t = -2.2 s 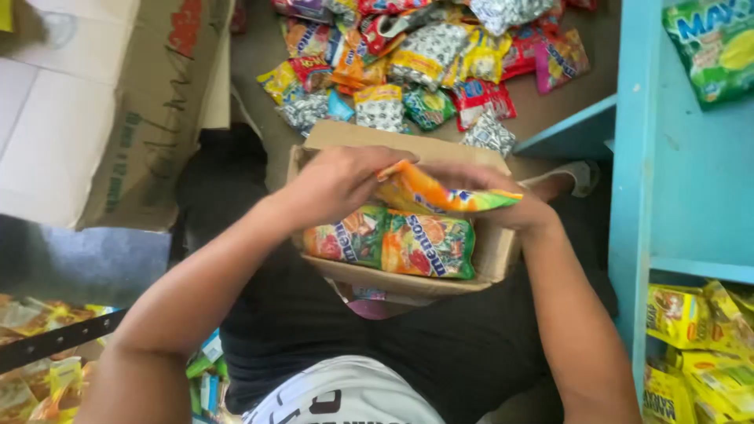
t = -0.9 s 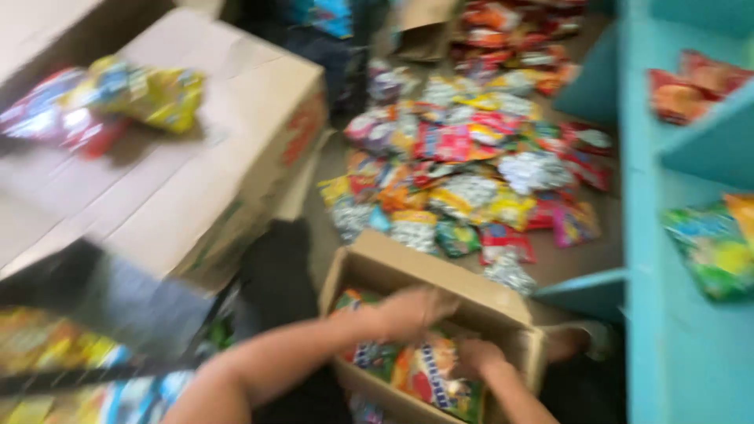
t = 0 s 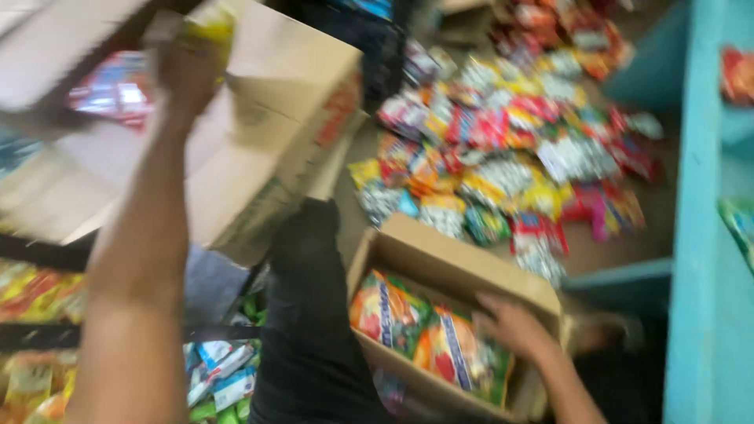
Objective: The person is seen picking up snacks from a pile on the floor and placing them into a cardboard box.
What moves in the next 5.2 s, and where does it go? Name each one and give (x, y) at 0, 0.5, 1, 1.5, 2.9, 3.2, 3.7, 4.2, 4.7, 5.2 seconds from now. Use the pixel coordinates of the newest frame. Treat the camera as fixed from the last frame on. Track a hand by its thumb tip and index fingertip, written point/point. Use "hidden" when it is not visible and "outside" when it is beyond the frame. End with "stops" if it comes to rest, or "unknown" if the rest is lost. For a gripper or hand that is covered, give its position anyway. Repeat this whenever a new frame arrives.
yellow candy bag: (210, 35) (476, 306) (676, 260) (666, 299) hidden (510, 303) (510, 257) (499, 238) (454, 204) (469, 205)
orange Maxx candy bag: (115, 92) (115, 92) (290, 106) (393, 114) (518, 285) (487, 269) (464, 258) (472, 280) (431, 253) (441, 189)
left hand: (212, 54)/(201, 60) (427, 207)/(440, 180) (444, 170)/(448, 160) (409, 152)/(404, 170) (513, 301)/(498, 236) (490, 274)/(488, 263) (473, 250)/(476, 248) (481, 259)/(487, 268) (445, 225)/(451, 228) (487, 226)/(482, 215)
right hand: (478, 319)/(481, 295) (492, 315)/(480, 300) (669, 289)/(680, 262) (709, 336)/(669, 276) (536, 295)/(512, 285) (530, 295)/(518, 279) (535, 283)/(511, 273) (518, 288)/(505, 273) outside outside

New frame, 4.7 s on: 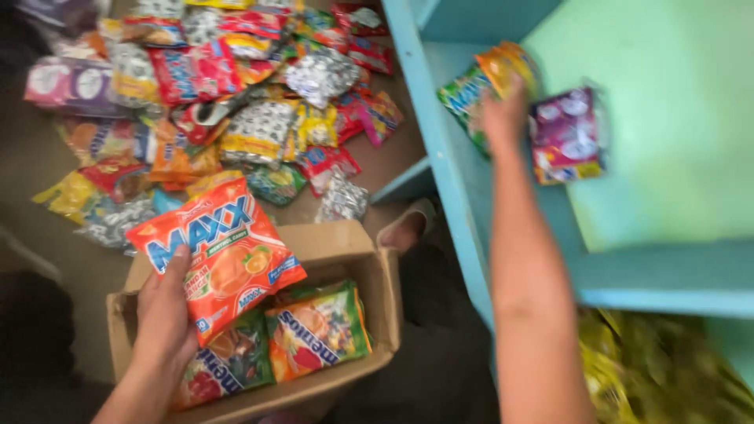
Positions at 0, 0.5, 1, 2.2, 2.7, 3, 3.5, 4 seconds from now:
small open cardboard box: (257, 320) (257, 320) (257, 320) (257, 320) (257, 320) (257, 320) (268, 331) (288, 323)
yellow candy bag: (214, 183) (237, 171) stops
orange Maxx candy bag: (218, 257) (191, 170) stops
orange and green Mentos bag: (507, 68) (526, 50) (272, 228) (328, 329) (333, 324) (337, 327) (327, 331) (329, 326)
left hand: (183, 249)/(197, 242) (236, 222)/(231, 202) (218, 238)/(209, 198) (308, 327)/(299, 288) (320, 345)/(304, 294) (323, 345)/(306, 294) (314, 321)/(314, 284) (223, 267)/(226, 265)
right hand: (487, 88)/(513, 70) (550, 65)/(551, 69) (336, 198)/(330, 201) (352, 350)/(312, 297) (349, 346)/(309, 295) (349, 347)/(309, 297) (328, 256)/(324, 224) (341, 255)/(343, 249)

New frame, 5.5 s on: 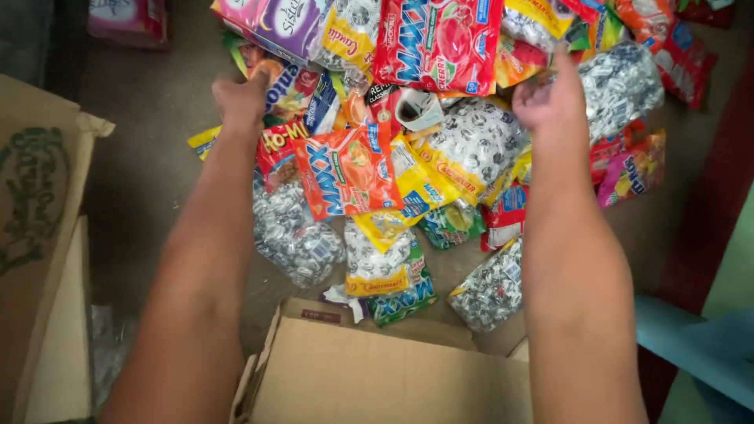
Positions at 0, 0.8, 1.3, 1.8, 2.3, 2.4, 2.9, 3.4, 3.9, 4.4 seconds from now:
fruit print Mentos bag: (280, 85) (371, 77) (369, 119) (426, 223) (436, 225) stops
fruit print Mentos bags: (521, 59) (531, 71) (424, 222) (392, 293) stops
orange yellow green Mentos bags: hidden hidden hidden hidden (616, 85) (609, 85) (626, 56) (404, 271) (367, 279) (385, 279)
small orange yellow Mentos bag: hidden hidden hidden hidden hidden hidden hidden (418, 236) (421, 277) (421, 277)
clear bag of silver candies: (619, 92) (619, 92) (619, 92) (646, 112) (650, 121) (641, 149) stops
left hand: (261, 70)/(231, 76) (344, 72)/(340, 89) (288, 38)/(295, 43) (400, 216)/(387, 205) (439, 186)/(435, 168) (451, 181)/(449, 161) (453, 175)/(449, 163) (411, 186)/(418, 177) (401, 190)/(405, 180) (397, 176)/(389, 173)
right hand: (562, 41)/(540, 64) (563, 64)/(538, 84) (460, 254)/(465, 258) (557, 109)/(571, 93) (599, 141)/(638, 123) (568, 120)/(614, 67) (612, 85)/(612, 59) (457, 300)/(428, 261) (472, 231)/(484, 202) (483, 285)/(489, 241)

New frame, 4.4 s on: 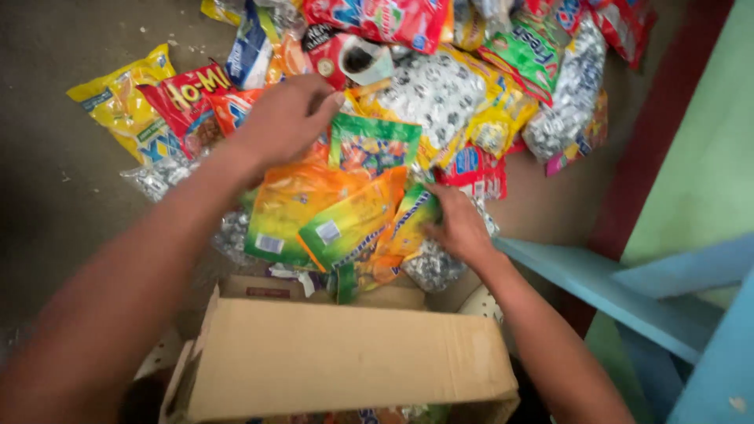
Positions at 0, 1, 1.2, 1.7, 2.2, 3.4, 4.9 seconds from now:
orange yellow green Mentos bags: (324, 224) outside outside (406, 408) outside outside (306, 399)
left hand: (339, 102)/(329, 101) outside outside outside/(390, 421) outside outside (326, 408)/(305, 364)
right hand: (423, 226)/(430, 182) outside outside (426, 418)/(417, 398) outside/(472, 405) outside outside/(344, 368)

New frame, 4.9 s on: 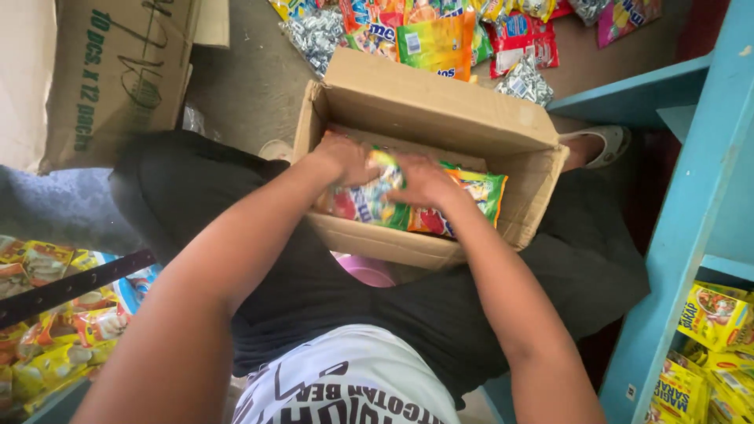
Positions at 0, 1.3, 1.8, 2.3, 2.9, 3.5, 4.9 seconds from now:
fruit print Mentos bag: outside outside outside outside outside outside (402, 60)
orange yellow green Mentos bags: (365, 191) (398, 213) (406, 201) (440, 200) stops
small orange yellow Mentos bag: (436, 47) (436, 47) (436, 47) (422, 40) (432, 16) outside hidden
left hand: (378, 172)/(364, 152) (401, 158)/(394, 140) (450, 156)/(427, 151) (410, 46)/(401, 15) (416, 7)/outside outside (390, 59)/(404, 54)
right hand: (384, 193)/(392, 143) (415, 164)/(419, 153) (434, 163)/(437, 156) (451, 150)/(446, 119) (448, 145)/(444, 110) (542, 41)/outside (484, 95)/(466, 35)

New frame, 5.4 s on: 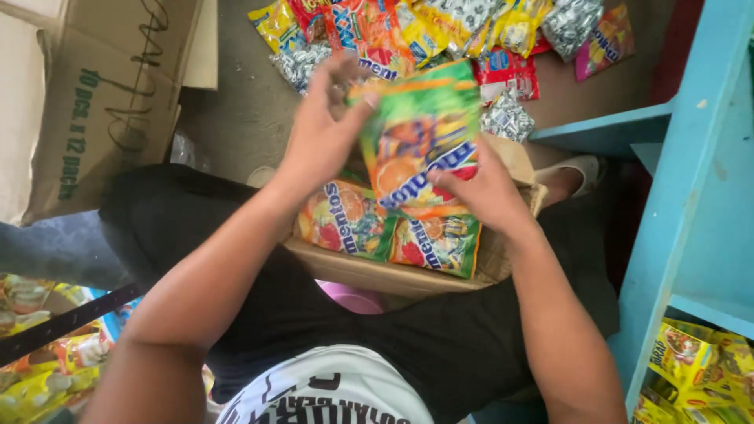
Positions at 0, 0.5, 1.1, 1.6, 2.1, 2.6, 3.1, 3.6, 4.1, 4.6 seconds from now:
small open cardboard box: (406, 212) (406, 212) (406, 212) (406, 212) (395, 182) (398, 165) stops
fruit print Mentos bag: (422, 141) (357, 229) (357, 222) (362, 202) (340, 184) stops
fruit print Mentos bags: (383, 61) (383, 61) (383, 61) (383, 61) (383, 61) (392, 77) (375, 55) outside (460, 165) (477, 133)
left hand: (375, 102)/(363, 67) (388, 190)/(385, 171) (374, 186)/(359, 194) (382, 178)/(366, 180) (387, 197)/(384, 170) (391, 196)/(385, 168) (403, 213)/(403, 183) unknown
right hand: (431, 175)/(442, 138) (363, 228)/(365, 197) (367, 230)/(378, 194) (455, 72)/(460, 56) (395, 153)/(394, 151) (419, 125)/(414, 107) (386, 66)/(411, 47) outside (461, 190)/(487, 130) (500, 125)/(507, 103)

